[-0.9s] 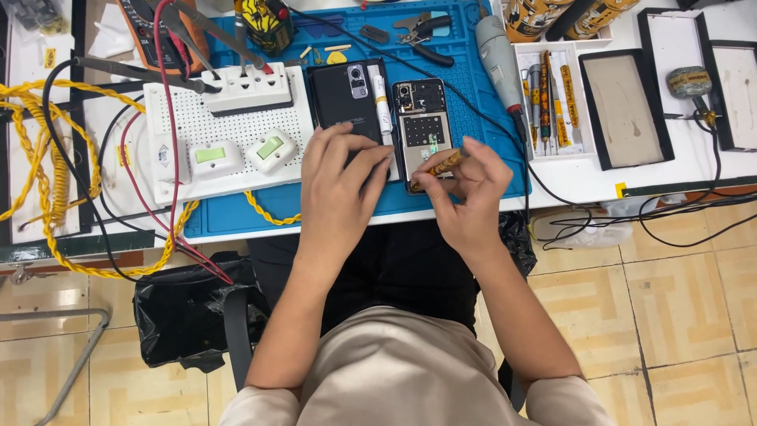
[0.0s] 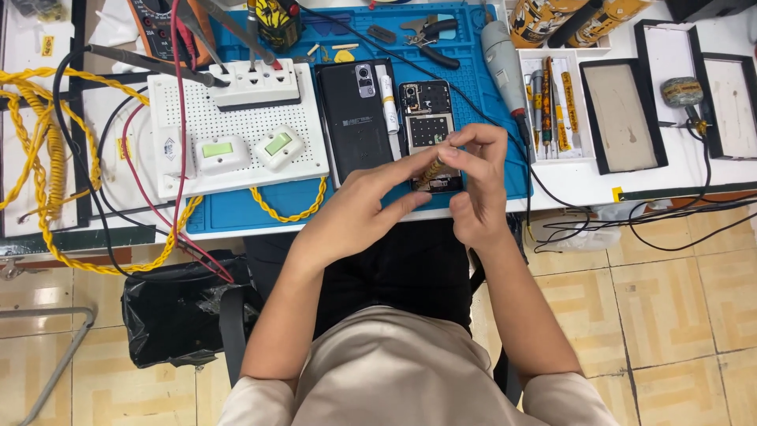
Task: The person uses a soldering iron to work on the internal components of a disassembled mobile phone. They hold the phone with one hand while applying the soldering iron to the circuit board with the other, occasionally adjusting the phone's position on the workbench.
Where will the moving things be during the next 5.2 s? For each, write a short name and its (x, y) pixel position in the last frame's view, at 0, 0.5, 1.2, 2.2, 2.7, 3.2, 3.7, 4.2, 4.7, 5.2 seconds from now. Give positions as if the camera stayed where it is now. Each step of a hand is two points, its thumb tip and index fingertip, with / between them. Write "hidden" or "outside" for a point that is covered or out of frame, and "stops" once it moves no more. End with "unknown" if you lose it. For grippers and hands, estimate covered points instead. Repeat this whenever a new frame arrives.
opened phone with exposed internals: (429, 133) (429, 133) (429, 133) (429, 133) (429, 133) (429, 133) (428, 135) (448, 123) (430, 250) (417, 260)
yellow and black patterned screwdriver: (433, 168) (423, 173) (443, 173) (459, 158) (547, 148) (555, 113) stops
left hand: (428, 196)/(447, 145) (460, 189)/(439, 176) (395, 194)/(418, 168) (412, 203)/(411, 185) (407, 171)/(405, 175) (394, 163)/(392, 162) (387, 163)/(385, 163) (378, 165)/(382, 154) (410, 270)/(414, 230) (396, 288)/(398, 243)
right hand: (461, 195)/(437, 151) (440, 205)/(428, 165) (458, 185)/(456, 152) (447, 167)/(496, 122) (537, 150)/(615, 109) (532, 127)/(546, 104) (417, 188)/(462, 127) (436, 189)/(498, 104) (413, 309)/(472, 228) (441, 301)/(458, 245)

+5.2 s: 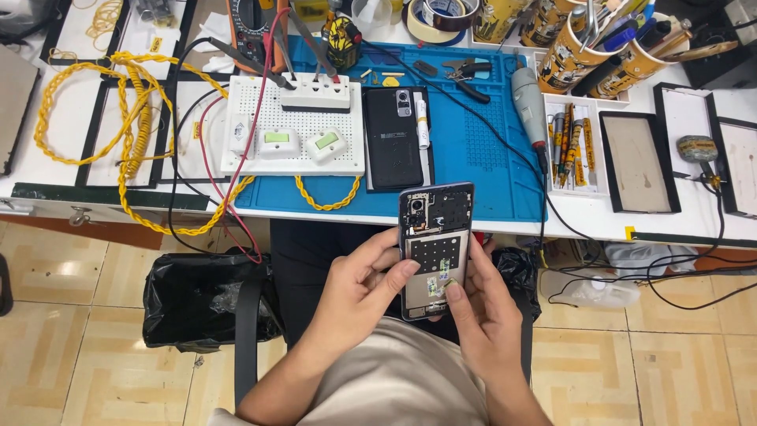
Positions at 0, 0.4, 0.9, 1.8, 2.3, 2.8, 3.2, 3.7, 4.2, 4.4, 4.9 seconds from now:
opened phone with exposed internals: (434, 251) (437, 255) (446, 261) (450, 262) (443, 262) (439, 258) (432, 263) (426, 246) stops
left hand: (413, 265)/(419, 229) (412, 264)/(420, 228) (422, 279)/(424, 241) (425, 291)/(428, 248) (422, 284)/(424, 244) (420, 277)/(419, 233) (417, 276)/(422, 235) (405, 254)/(404, 216) (445, 284)/(408, 205) (450, 290)/(409, 208) (446, 288)/(412, 212)
right hand: (451, 290)/(472, 242) (453, 299)/(477, 247) (474, 264)/(489, 261) (450, 265)/(445, 261) (448, 253)/(445, 252) (443, 250)/(437, 243) (439, 244)/(438, 239) (458, 239)/(476, 201) (430, 251)/(410, 216) stops

